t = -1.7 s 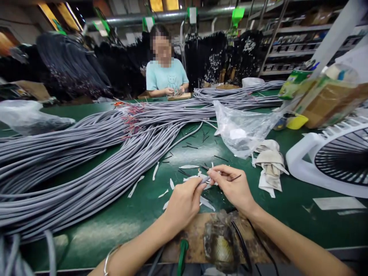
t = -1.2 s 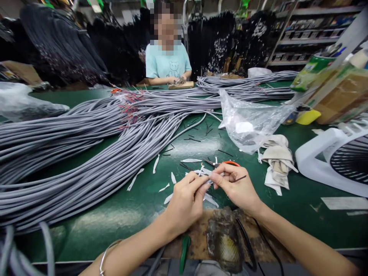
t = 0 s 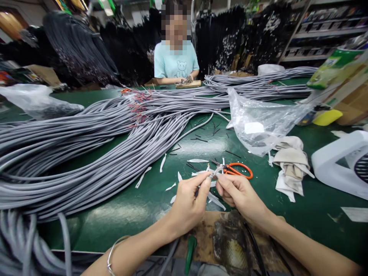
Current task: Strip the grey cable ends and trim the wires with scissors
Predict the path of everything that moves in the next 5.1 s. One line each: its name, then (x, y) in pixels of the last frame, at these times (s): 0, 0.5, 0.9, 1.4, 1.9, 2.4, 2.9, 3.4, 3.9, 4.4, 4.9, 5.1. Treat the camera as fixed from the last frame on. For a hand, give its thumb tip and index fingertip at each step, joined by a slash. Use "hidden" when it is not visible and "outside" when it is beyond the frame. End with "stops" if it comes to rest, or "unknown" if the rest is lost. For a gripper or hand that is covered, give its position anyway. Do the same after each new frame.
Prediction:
grey cable: (206, 178) (211, 177) (199, 163) (208, 171) (210, 179) (205, 171) (208, 176) (210, 178) (211, 174) (214, 178) (220, 182) (218, 185)
left hand: (209, 181)/(216, 179) (211, 184)/(217, 178) (200, 163)/(204, 168) (209, 175)/(211, 173) (213, 182)/(218, 177) (204, 173)/(207, 181) (210, 175)/(207, 189) (212, 180)/(207, 194) (209, 179)/(214, 176) (215, 182)/(217, 191) (218, 186)/(212, 202) (218, 185)/(214, 202)
right hand: (218, 176)/(223, 196) (222, 182)/(218, 188) (229, 171)/(224, 176) (223, 175)/(220, 177) (221, 178)/(217, 186) (227, 175)/(224, 180) (220, 178)/(216, 184) (222, 183)/(217, 189) (217, 176)/(214, 174) (221, 176)/(216, 180) (219, 188)/(213, 182) (216, 185)/(224, 185)

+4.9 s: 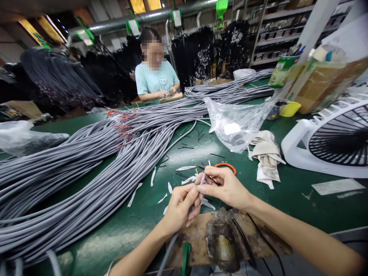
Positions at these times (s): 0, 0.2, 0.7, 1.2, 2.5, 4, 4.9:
grey cable: (200, 184) (199, 187) (203, 189) (189, 179) (194, 183) stops
short thin black tube: (212, 179) (213, 175) (208, 170) hidden hidden hidden hidden
left hand: (198, 188)/(196, 204) (197, 187)/(197, 203) (200, 195)/(206, 195) (189, 183)/(192, 177) (195, 182)/(197, 187) (191, 191)/(196, 188) (195, 188)/(196, 186)
right hand: (198, 189)/(195, 185) (195, 187)/(204, 186) (207, 164)/(212, 170) (203, 181)/(206, 194) (202, 177)/(203, 181) (201, 180)/(205, 188) (202, 182)/(199, 185)

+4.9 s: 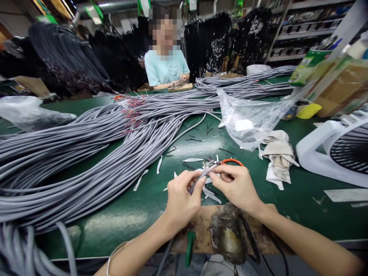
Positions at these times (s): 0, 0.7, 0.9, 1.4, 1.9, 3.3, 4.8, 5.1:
grey cable: (202, 176) (214, 186) (207, 180) (194, 173) (206, 183) (199, 176) (206, 179) (207, 189)
short thin black tube: hidden (235, 187) (230, 190) (218, 210) (232, 191) hidden hidden (228, 166)
left hand: (205, 180)/(206, 178) (215, 187)/(207, 199) (207, 179)/(208, 192) (197, 174)/(203, 165) (207, 180)/(205, 198) (196, 184)/(206, 172) (205, 178)/(213, 186) (209, 192)/(214, 197)
right hand: (213, 174)/(208, 177) (212, 194)/(207, 184) (212, 178)/(211, 182) (208, 192)/(207, 201) (214, 179)/(211, 182) (213, 184)/(219, 199) (216, 175)/(208, 169) (212, 178)/(218, 182)

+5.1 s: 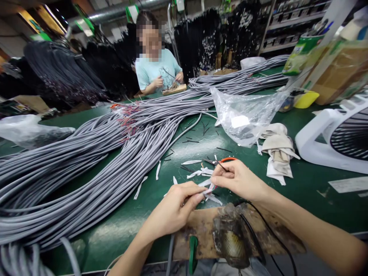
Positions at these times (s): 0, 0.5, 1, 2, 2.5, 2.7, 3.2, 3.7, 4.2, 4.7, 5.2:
orange-handled scissors: (224, 161) (224, 161) (224, 161) (221, 167) (220, 185) (216, 194) (225, 172) (223, 176) (226, 175) (224, 169) (217, 179)
grey cable: (205, 192) (207, 187) (208, 196) (192, 173) (179, 190) (183, 191) (193, 193) (203, 180) (198, 175) (198, 180) (191, 183)
short thin black tube: (223, 166) (214, 174) (211, 178) (205, 203) stops
left hand: (206, 196)/(212, 199) (205, 192)/(214, 191) (207, 198)/(212, 206) (188, 181)/(196, 167) (179, 196)/(190, 206) (184, 197)/(197, 206) (191, 194)/(202, 187) (202, 187)/(206, 192) (199, 177)/(200, 177) (195, 178)/(195, 180) (189, 189)/(197, 187)
right hand: (209, 180)/(215, 184) (210, 179)/(210, 184) (209, 192)/(218, 200) (220, 173)/(216, 171) (211, 186)/(218, 185) (207, 201)/(212, 191) (207, 179)/(221, 180) (208, 180)/(213, 177) (209, 179)/(217, 179) (206, 179)/(216, 173) (202, 184)/(215, 182)

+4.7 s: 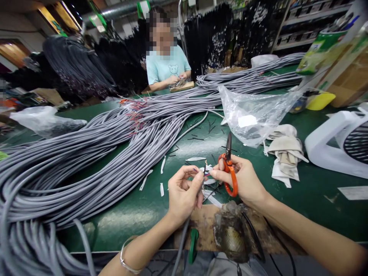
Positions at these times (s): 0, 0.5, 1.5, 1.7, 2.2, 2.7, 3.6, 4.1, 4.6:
orange-handled scissors: (229, 166) (221, 176) (217, 191) (228, 171) (233, 161) stops
grey cable: (202, 176) (196, 178) (193, 179) (192, 183) (127, 264) hidden hidden hidden hidden
grey cable: hidden hidden hidden hidden hidden hidden (117, 249) (166, 220) (219, 173)
short thin black tube: (208, 197) (208, 197) (208, 197) (208, 197) (208, 192) (207, 188) (218, 196) (217, 202) (255, 167)
left hand: (200, 173)/(199, 176) (194, 184)/(201, 182) (193, 188)/(191, 192) (198, 182)/(187, 170) (144, 256)/(149, 259) (144, 213)/(150, 213) outside (143, 241)/(148, 228) (218, 178)/(220, 179)
right hand: (210, 175)/(221, 171) (206, 179)/(219, 179) (212, 186)/(220, 194) (217, 167)/(228, 177) (218, 185)/(218, 191) (218, 181)/(212, 180) (216, 184)/(218, 190) (210, 192)/(214, 197) (225, 158)/(220, 162)

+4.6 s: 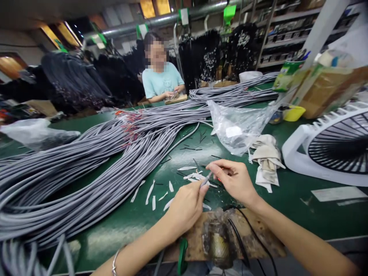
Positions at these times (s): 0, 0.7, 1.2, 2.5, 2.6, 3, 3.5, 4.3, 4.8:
grey cable: (205, 181) (197, 188) (187, 176) (183, 172) (183, 172) (190, 180) (191, 185) (190, 179) (187, 178)
short thin black tube: (232, 174) (220, 177) hidden hidden hidden hidden hidden hidden hidden
left hand: (204, 186)/(208, 186) (199, 194)/(204, 181) (186, 183)/(190, 169) (184, 175)/(187, 169) (186, 177)/(188, 171) (190, 184)/(191, 177) (195, 184)/(196, 179) (192, 184)/(196, 179) (189, 179)/(193, 180)
right hand: (209, 167)/(206, 170) (199, 176)/(202, 178) (200, 180)/(198, 187) (202, 183)/(202, 188) (202, 178)/(204, 184) (199, 181)/(201, 187) (195, 193)/(199, 203) (196, 180)/(200, 191) (199, 183)/(201, 193)

